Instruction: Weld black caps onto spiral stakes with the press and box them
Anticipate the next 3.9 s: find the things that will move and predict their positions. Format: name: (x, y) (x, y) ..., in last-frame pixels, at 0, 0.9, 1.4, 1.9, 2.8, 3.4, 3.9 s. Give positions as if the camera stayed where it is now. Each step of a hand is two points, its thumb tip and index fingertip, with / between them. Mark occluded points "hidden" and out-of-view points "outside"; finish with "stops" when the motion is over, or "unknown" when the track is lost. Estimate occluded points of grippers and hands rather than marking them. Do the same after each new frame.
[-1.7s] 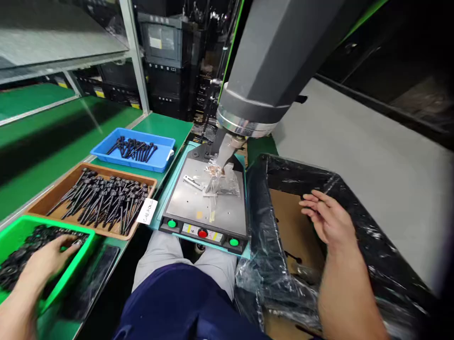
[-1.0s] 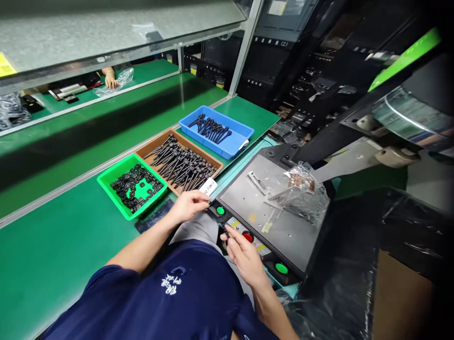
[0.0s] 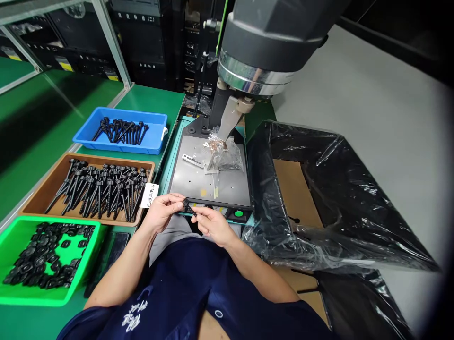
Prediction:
black spiral stake: (194, 213) (214, 208) (200, 208) (235, 190) (246, 175) (253, 152) (274, 114)
black plastic cap: (186, 205) hidden hidden (242, 182) (261, 164) (260, 140) (278, 109)
clear plastic film: (222, 155) (223, 151) (226, 149) (217, 147) (212, 152) (213, 147) (214, 119)
left hand: (183, 205)/(181, 201) (208, 145)/(202, 148) (218, 144)/(212, 140) (212, 132)/(208, 129) (191, 158)/(177, 147) (191, 155)/(164, 140) (196, 128)/(187, 107)
right hand: (196, 216)/(189, 209) (211, 199)/(207, 198) (195, 197)/(192, 198) (226, 175)/(227, 180) (246, 155)/(250, 159) (242, 139)/(248, 137) (254, 113)/(259, 100)

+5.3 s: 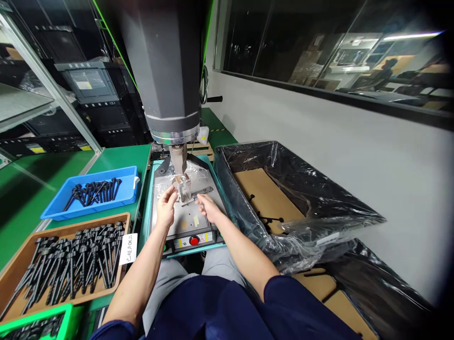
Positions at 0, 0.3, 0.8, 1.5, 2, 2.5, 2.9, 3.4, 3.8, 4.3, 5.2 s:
black spiral stake: (204, 210) (186, 215) (187, 190) (182, 186) stops
clear plastic film: (184, 186) (183, 184) (174, 177) (173, 183) (173, 184) (176, 186) (180, 187) stops
left hand: (177, 193)/(173, 187) (175, 193)/(174, 189) (183, 202)/(180, 191) (183, 204)/(180, 192) (184, 205)/(182, 194) (187, 211)/(187, 199) (188, 219)/(188, 206) (183, 219)/(181, 208) (178, 228)/(180, 228) (161, 248)/(154, 235) (181, 213)/(187, 214)
right hand: (196, 194)/(198, 196) (180, 202)/(179, 200) (185, 187)/(186, 181) (182, 179)/(182, 174) (182, 178)/(183, 173) (213, 174)/(199, 177) (198, 186)/(200, 184) (195, 191)/(197, 190) (205, 193)/(205, 193) (226, 234)/(226, 219) (225, 233)/(227, 219)

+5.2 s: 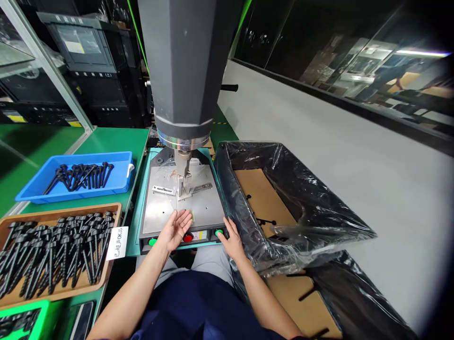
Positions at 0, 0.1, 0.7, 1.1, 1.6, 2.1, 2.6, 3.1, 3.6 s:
black spiral stake: (182, 184) (182, 184) (182, 184) (184, 182) (183, 179) (195, 198) (192, 254) (171, 232) hidden
black plastic cap: hidden hidden hidden (184, 173) (183, 172) (196, 191) (183, 234) (171, 228) hidden
left hand: (178, 209)/(184, 210) (175, 205)/(180, 205) (164, 203)/(162, 206) (167, 203)/(165, 208) (165, 195)/(161, 199) (162, 200)/(159, 206) (157, 210)/(156, 210) (174, 239)/(168, 230) (91, 260)/(87, 261)
right hand: (220, 232)/(223, 218) (220, 231)/(223, 218) (169, 225)/(167, 224) (183, 187)/(186, 177) (180, 172)/(181, 167) (192, 190)/(194, 187) (182, 233)/(180, 229) (169, 235)/(171, 223) (175, 235)/(176, 221)

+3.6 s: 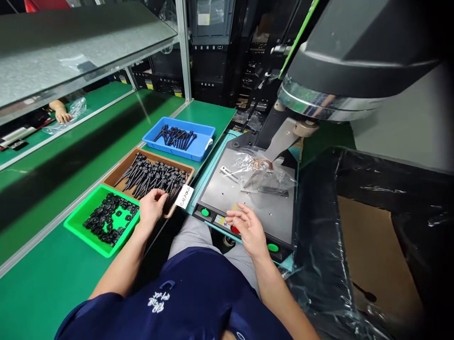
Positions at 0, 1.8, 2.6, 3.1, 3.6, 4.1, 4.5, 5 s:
black spiral stake: hidden (389, 226) (232, 228) (238, 229) (237, 227) (250, 246) (255, 254) (229, 214)
black plastic cap: hidden (156, 201) (226, 212) (229, 212) (234, 211) (249, 223) (254, 232) (232, 195)
left hand: (168, 196)/(166, 195) (156, 204)/(156, 198) (223, 217)/(220, 209) (225, 217)/(222, 209) (229, 218)/(230, 208) (247, 229)/(249, 223) (233, 186)/(224, 175) (233, 175)/(228, 176)
right hand: (235, 217)/(237, 205) (365, 227)/(370, 245) (237, 248)/(237, 256) (241, 243)/(232, 238) (234, 246)/(231, 250) (252, 221)/(241, 216) (260, 230)/(248, 226) (234, 195)/(231, 193)

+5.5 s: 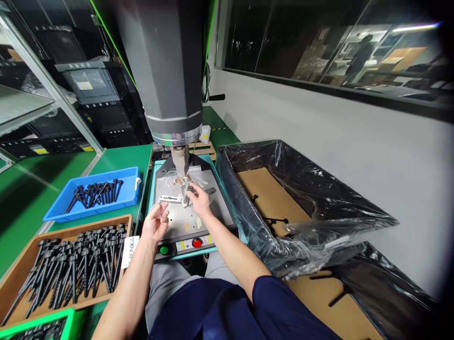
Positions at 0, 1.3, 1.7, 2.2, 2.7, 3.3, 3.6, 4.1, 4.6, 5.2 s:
left hand: (160, 205)/(159, 206) (161, 202)/(157, 204) (160, 204)/(156, 206) (159, 204)/(155, 206) (159, 203)/(156, 205) (159, 203)/(155, 205) (160, 202)/(157, 204) (159, 203)/(157, 205) (154, 205)/(150, 206) (175, 194)/(183, 179)
right hand: (187, 192)/(188, 185) (198, 186)/(197, 187) (196, 196)/(198, 193) (196, 195)/(198, 194) (195, 194)/(197, 194) (203, 183)/(201, 181) (181, 182)/(183, 180) stops

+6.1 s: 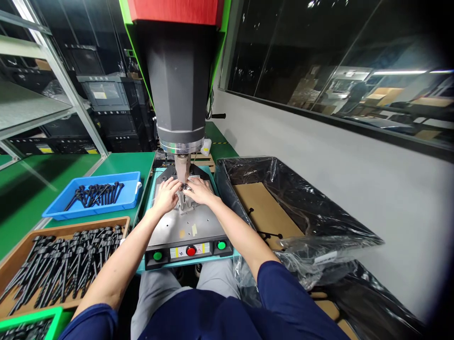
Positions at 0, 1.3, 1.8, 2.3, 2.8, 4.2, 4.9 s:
black spiral stake: (184, 195) (184, 195) (184, 195) (184, 195) (184, 195) (202, 226) (195, 232)
black plastic cap: (184, 187) (184, 187) (184, 187) (184, 187) (184, 187) (201, 215) (195, 230)
left hand: (175, 195)/(183, 183) (162, 251)/(156, 239) (180, 217)/(179, 216) (172, 209)/(172, 206) (175, 204)/(168, 197) (179, 206)/(174, 200) (195, 243)/(195, 240)
right hand: (184, 191)/(183, 181) (224, 237)/(227, 226) (191, 197)/(195, 194) (191, 199)/(194, 197) (198, 194)/(194, 196) (197, 216)/(199, 212) (190, 235)/(194, 228)

